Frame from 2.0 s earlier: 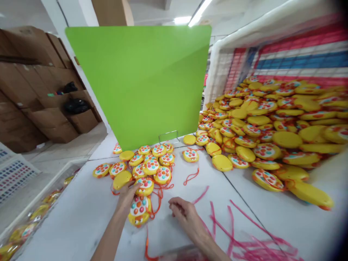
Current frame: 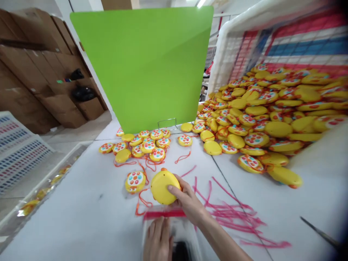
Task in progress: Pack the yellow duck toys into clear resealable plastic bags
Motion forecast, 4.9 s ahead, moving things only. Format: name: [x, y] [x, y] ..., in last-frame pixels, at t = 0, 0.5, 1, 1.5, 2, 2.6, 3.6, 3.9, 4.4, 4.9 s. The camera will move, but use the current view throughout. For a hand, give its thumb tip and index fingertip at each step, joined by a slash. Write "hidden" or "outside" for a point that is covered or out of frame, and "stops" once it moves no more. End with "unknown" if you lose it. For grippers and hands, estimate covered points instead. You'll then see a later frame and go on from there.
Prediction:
yellow duck toy with orange cord: [165, 187] [185, 216] [193, 234] [178, 214] [176, 219] outside outside outside outside outside
clear plastic bag with printed label: [173, 238] [173, 238] [173, 238] outside outside outside outside outside outside outside
pink peel-off strip: hidden hidden hidden hidden hidden [165, 223] [171, 224] [160, 225] [217, 213] hidden
left hand: [170, 236]/[170, 221] [168, 238]/[173, 227] [164, 240]/[171, 221] [165, 237]/[173, 239] [144, 233]/[148, 236] [156, 222]/[159, 228] [156, 232]/[160, 235] [157, 235]/[165, 232] [152, 231]/[155, 239] [155, 232]/[157, 236]
right hand: [168, 185]/[165, 176] [188, 220]/[187, 199] [197, 229]/[194, 213] [183, 224]/[180, 202] [181, 221]/[181, 203] [177, 229]/[180, 241] [193, 223]/[190, 226] [161, 226]/[159, 229] [229, 210]/[232, 216] [262, 234]/[254, 214]

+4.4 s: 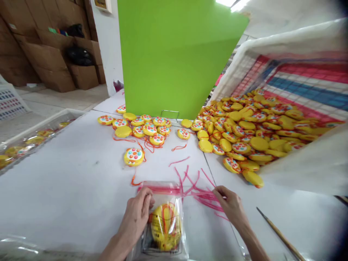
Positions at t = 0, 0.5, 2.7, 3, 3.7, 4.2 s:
yellow duck toy with orange cord: [133, 157] [133, 157] [133, 157] [133, 157] [136, 156] [163, 159]
left hand: [152, 195]/[153, 201] [154, 196]/[153, 200] [157, 214]/[159, 199] [162, 215]/[168, 202] [165, 201]/[166, 205] [163, 209]/[166, 199]
right hand: [213, 191]/[213, 196] [234, 209]/[230, 196] [225, 221]/[216, 201] [202, 196]/[196, 186] [139, 163]/[136, 149] [170, 162]/[166, 156]

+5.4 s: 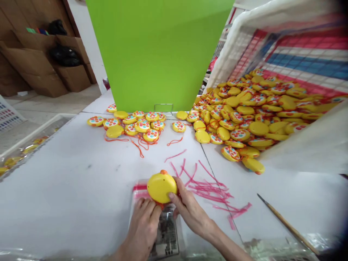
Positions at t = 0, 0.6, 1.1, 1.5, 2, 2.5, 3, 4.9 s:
yellow duck toy with orange cord: [162, 188] [158, 199] [159, 235] [158, 235] [158, 235] [159, 230] [160, 228] hidden
yellow duck toy with orange cord: [142, 125] [142, 125] [142, 125] [142, 125] [142, 125] [142, 125] [142, 125] [156, 156]
clear plastic bag with printed label: [162, 225] [155, 225] [155, 226] [155, 228] [156, 229] [154, 225] [157, 224] hidden
pink peel-off strip: hidden hidden [156, 192] [153, 194] [155, 196] [215, 189] hidden hidden
left hand: [158, 207]/[163, 210] [140, 194]/[142, 200] [136, 195]/[137, 192] [150, 197]/[151, 207] [148, 199]/[153, 209] [143, 198]/[145, 204] [141, 199]/[142, 202] [154, 201]/[159, 203]
right hand: [170, 192]/[167, 180] [170, 194]/[162, 182] [164, 204]/[171, 217] [158, 200]/[156, 204] [162, 190]/[159, 194] [225, 193]/[221, 193] [172, 198]/[172, 198] [161, 157]/[160, 157]

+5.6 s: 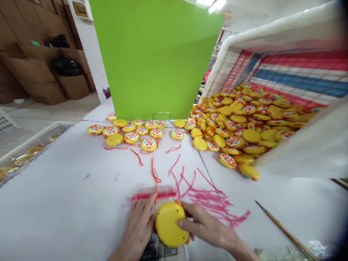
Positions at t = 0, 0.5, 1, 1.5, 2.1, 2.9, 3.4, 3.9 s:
yellow duck toy with orange cord: [172, 223] [156, 196] [163, 202] [161, 233] [162, 242] [161, 229] [169, 228] [178, 233]
clear plastic bag with printed label: [158, 228] [160, 237] [153, 245] [153, 240] [152, 241] [153, 236] [159, 234] [169, 236]
pink peel-off strip: hidden hidden hidden [155, 203] [146, 206] [218, 193] hidden hidden
left hand: [150, 213]/[157, 197] [158, 213]/[160, 218] [143, 209]/[145, 210] [148, 196]/[150, 204] [149, 208]/[154, 214] [145, 204]/[148, 209] [149, 204]/[151, 208] [155, 205]/[156, 209]
right hand: [178, 223]/[175, 220] [166, 197]/[163, 186] [171, 191]/[166, 187] [163, 209]/[164, 221] [150, 208]/[150, 211] [229, 191]/[230, 194] [212, 208]/[202, 195] [202, 205]/[196, 186]

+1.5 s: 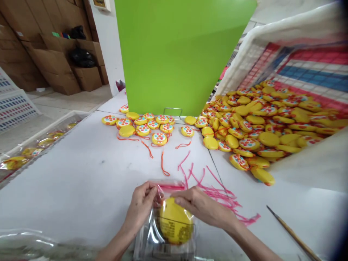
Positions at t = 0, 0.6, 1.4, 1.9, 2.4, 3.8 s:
yellow duck toy with orange cord: [176, 220] [176, 228] [175, 217] [180, 216] [186, 221] [183, 218]
clear plastic bag with printed label: [167, 225] [164, 226] [166, 222] [174, 220] [184, 223] [179, 220]
pink peel-off strip: [166, 194] [157, 195] [227, 192] hidden hidden hidden
left hand: [160, 186]/[161, 194] [161, 197]/[165, 203] [157, 193]/[159, 198] [162, 193]/[163, 198] [168, 194]/[168, 198] [163, 194]/[161, 195]
right hand: [174, 200]/[174, 210] [161, 197]/[160, 200] [240, 192]/[240, 195] [222, 205]/[212, 192] [212, 201]/[207, 182] [193, 193]/[197, 196]

